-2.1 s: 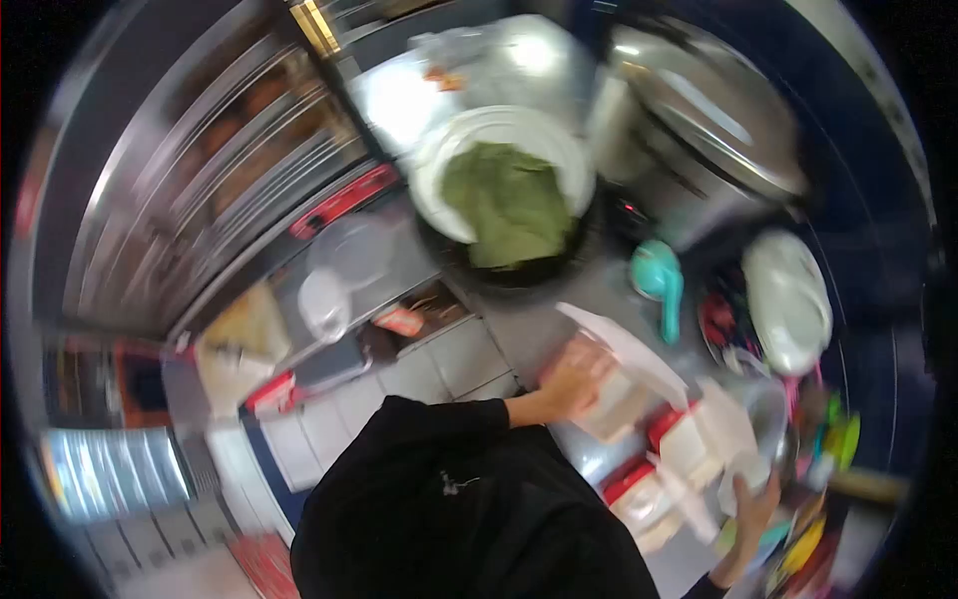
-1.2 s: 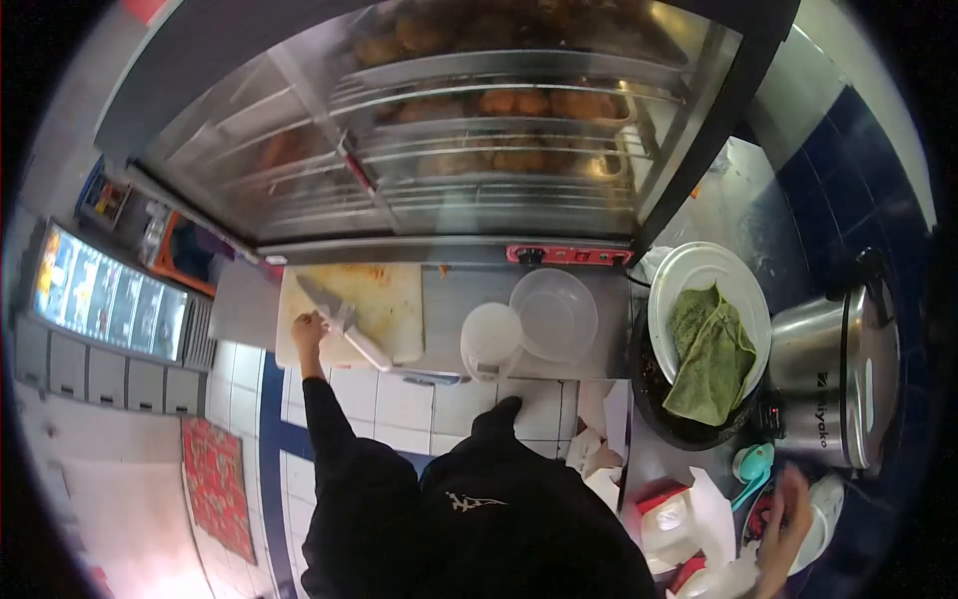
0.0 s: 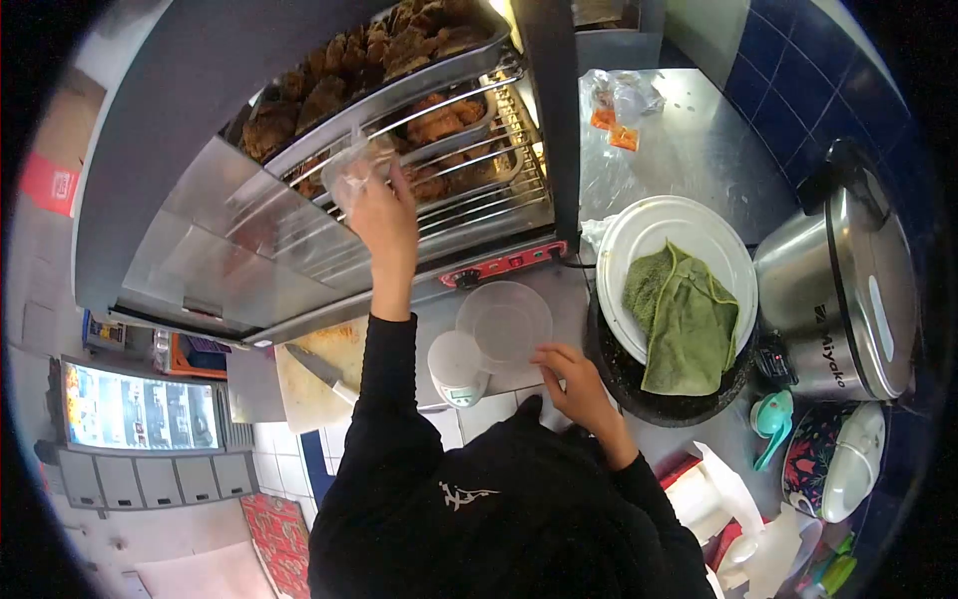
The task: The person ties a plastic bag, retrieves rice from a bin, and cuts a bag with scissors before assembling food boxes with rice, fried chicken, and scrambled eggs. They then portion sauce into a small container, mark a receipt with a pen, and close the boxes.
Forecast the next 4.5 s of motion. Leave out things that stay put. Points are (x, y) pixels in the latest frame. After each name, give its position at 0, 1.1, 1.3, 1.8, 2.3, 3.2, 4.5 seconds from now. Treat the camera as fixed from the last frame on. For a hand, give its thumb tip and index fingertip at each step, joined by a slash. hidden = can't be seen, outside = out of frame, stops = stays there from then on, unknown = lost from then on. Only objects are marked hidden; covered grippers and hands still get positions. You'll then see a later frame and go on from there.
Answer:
clear plastic glove: (361, 169) (373, 147) (374, 151) (409, 244) (621, 557) outside hidden
sliding glass warmer door: (247, 247) (247, 247) (247, 247) (247, 247) hidden hidden (235, 269)
piece of fried chicken: hidden hidden hidden (425, 216) (672, 588) outside hidden
left hand: (395, 173)/(373, 155) (373, 161)/(379, 132) (377, 167)/(388, 138) (397, 237)/(377, 213) (637, 550)/(660, 524) (617, 598)/(649, 580) (266, 397)/(281, 383)
right hand: (545, 372)/(539, 363) (575, 381)/(569, 371) (575, 392)/(568, 378) (558, 430)/(554, 420) (578, 551)/(581, 542) outside (280, 286)/(256, 272)

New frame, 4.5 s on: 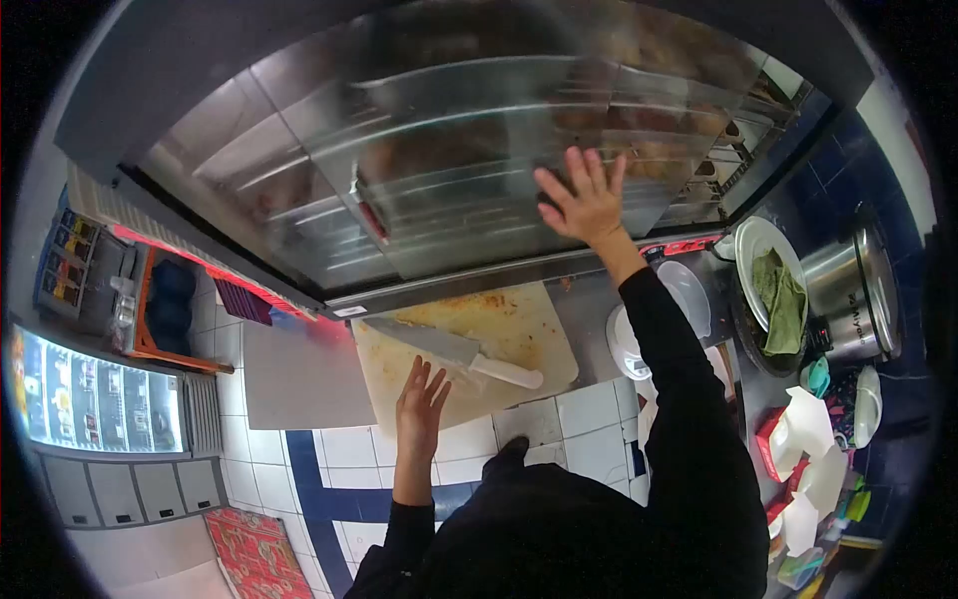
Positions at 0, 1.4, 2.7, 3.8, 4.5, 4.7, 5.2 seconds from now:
red and white paper takeout box: (790, 527) (754, 584) outside stops
piece of fried chicken: hidden (750, 596) outside stops
white wrapped rice portion: hidden (756, 577) outside stops
left hand: (418, 377)/(419, 358) (766, 567)/(760, 560) outside unknown
right hand: (538, 203)/(531, 171) outside unknown

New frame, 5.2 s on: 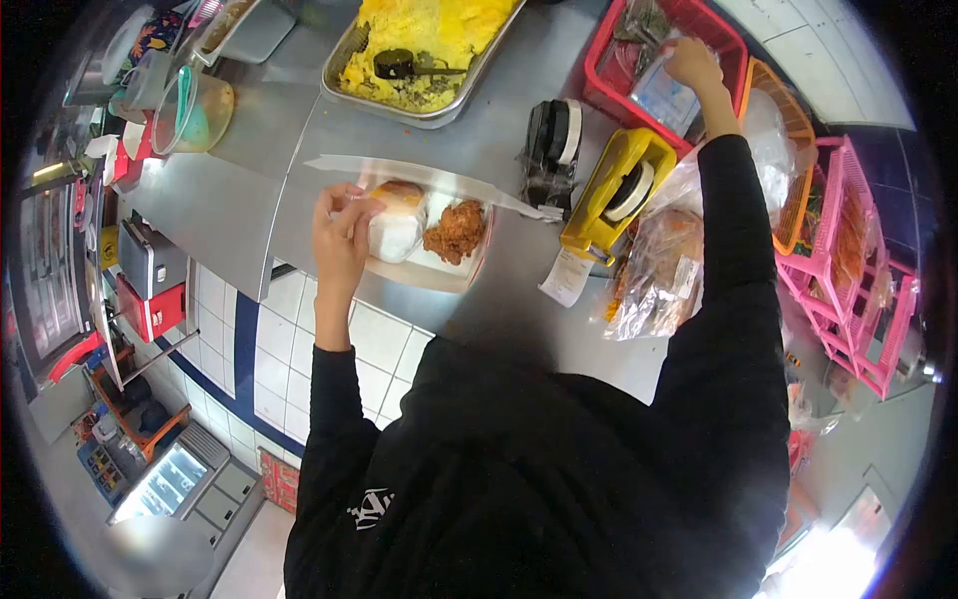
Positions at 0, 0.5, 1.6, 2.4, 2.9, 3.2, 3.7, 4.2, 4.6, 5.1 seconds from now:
small clear seasoning packet: (663, 48) (638, 20) hidden (407, 204) stops
black serving scoop: (400, 64) (400, 64) (400, 64) (412, 16) (393, 90) (416, 92) (485, 31) (442, 260) (451, 250) (523, 46)
portion of scrambled egg: hidden hidden hidden hidden hidden hidden (473, 19) (426, 240) (431, 264) (431, 264)
left hand: (368, 214)/(377, 202) (366, 226)/(372, 217) (347, 237)/(344, 222) (305, 77)/(347, 85) (305, 65)/(350, 74) (298, 61)/(349, 72) (293, 212)/(273, 176) (364, 217)/(372, 203) (320, 221)/(330, 214) (517, 349)/(539, 359)
right hand: (663, 57)/(669, 43) (631, 23)/(640, 16) (308, 198)/(296, 160) (426, 48)/(423, 41) (415, 101)/(411, 94) (442, 98)/(441, 93) (486, 40)/(470, 44) (450, 309)/(448, 283) (444, 305)/(441, 288) (634, 333)/(659, 307)

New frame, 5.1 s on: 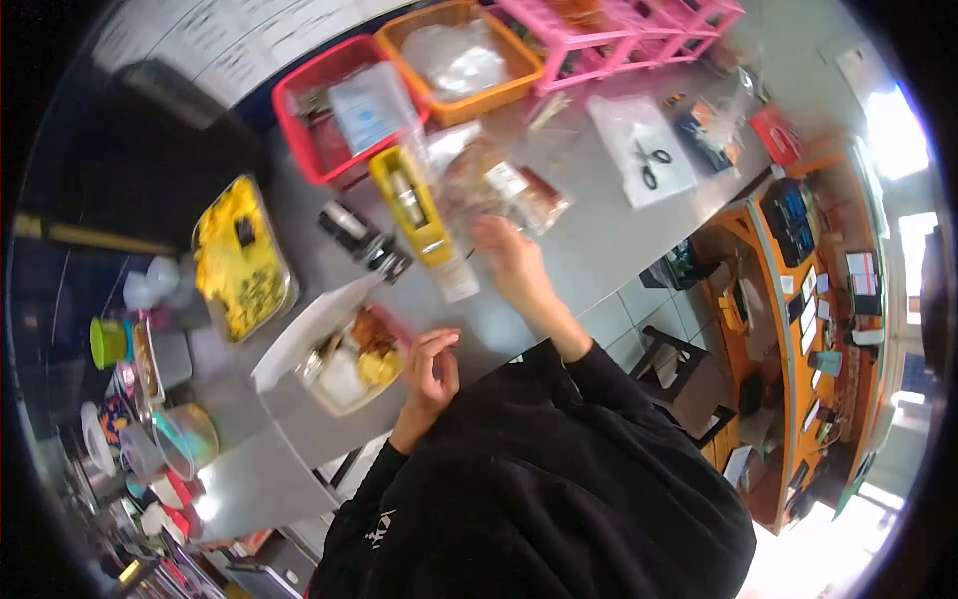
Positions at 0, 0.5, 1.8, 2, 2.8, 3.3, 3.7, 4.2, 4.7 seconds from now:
crumpled clear plastic sleeve: hidden (732, 111) (699, 118) (694, 113) (681, 77) (678, 65) stops
steel pan of chili sauce: hidden hidden (700, 45) (720, 68) (753, 141) stops
pack of small zip bags: hidden hidden (784, 173) (784, 173) (784, 173) (790, 178) (773, 139) (747, 122) (756, 118)
left hand: (443, 347)/(450, 335) (681, 176)/(689, 165) (715, 115)/(715, 118) (709, 107)/(706, 106) (712, 90)/(694, 70) (739, 123)/(732, 103) (781, 138)/(772, 135) (746, 120)/(746, 123) (754, 116)/(754, 118)
right hand: (496, 250)/(479, 220) (766, 131)/(762, 125) (722, 62)/(720, 61) (743, 87)/(742, 87) (784, 192)/(778, 183) (793, 176)/(796, 175) (778, 135)/(779, 136) stops

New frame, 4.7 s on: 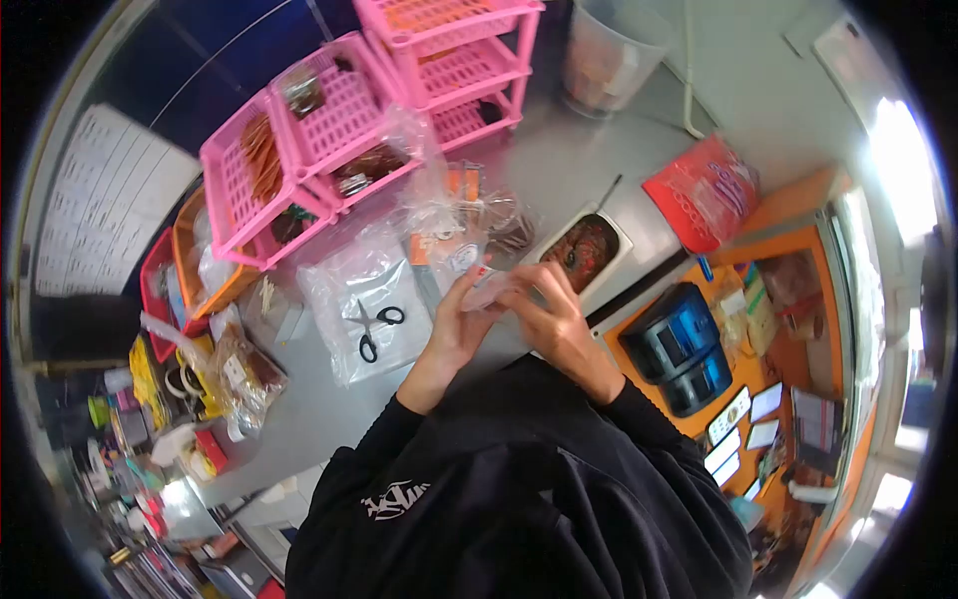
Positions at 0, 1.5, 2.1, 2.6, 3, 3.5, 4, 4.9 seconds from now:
pack of small zip bags: (467, 273) (485, 342) stops
small clear zip bag: hidden (499, 381) (525, 356) (494, 357) (509, 347) (521, 289) (527, 276) (523, 307)
left hand: (469, 268)/(489, 260) (494, 385)/(490, 374) (496, 372)/(494, 369) (483, 370)/(487, 351) (510, 364)/(525, 333) (513, 284)/(510, 280) (516, 278)/(516, 272) (506, 310)/(507, 298)
right hand: (519, 310)/(508, 292) (491, 406)/(506, 400) (499, 386)/(510, 380) (503, 383)/(502, 371) (507, 360)/(507, 342) (532, 290)/(539, 289) (535, 292)/(532, 306) (532, 323)/(538, 284)

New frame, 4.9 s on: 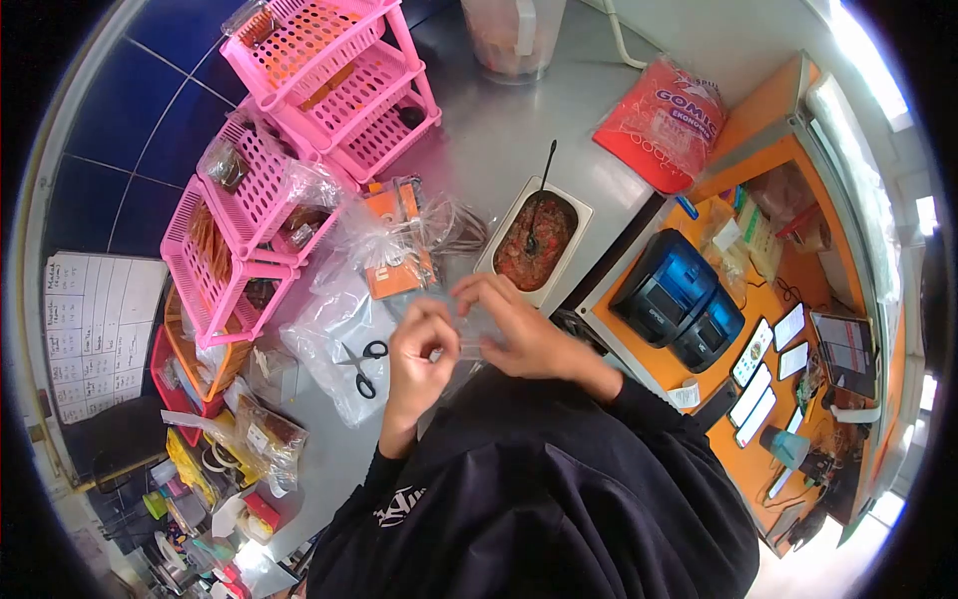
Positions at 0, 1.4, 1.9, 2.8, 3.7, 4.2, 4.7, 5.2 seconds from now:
long black spoon: (540, 198) (548, 275) (580, 262) (558, 264) (571, 264) (584, 256) (602, 212) (603, 211)
small clear zip bag: (469, 329) (436, 306) (434, 307) (424, 300) (432, 299) (449, 284) (511, 241) (524, 245)
left hand: (455, 335)/(450, 324) (449, 319)/(444, 313) (444, 313)/(437, 313) (439, 308)/(429, 311) (452, 308)/(434, 294) (469, 298)/(446, 269) (519, 259)/(495, 193) (535, 254)/(524, 226)
right hand: (483, 343)/(472, 304) (593, 273)/(577, 277) (634, 269)/(614, 266) (590, 265)/(574, 270) (639, 270)/(619, 271) (647, 267)/(627, 267) (679, 190)/(656, 196) (648, 182)/(623, 194)

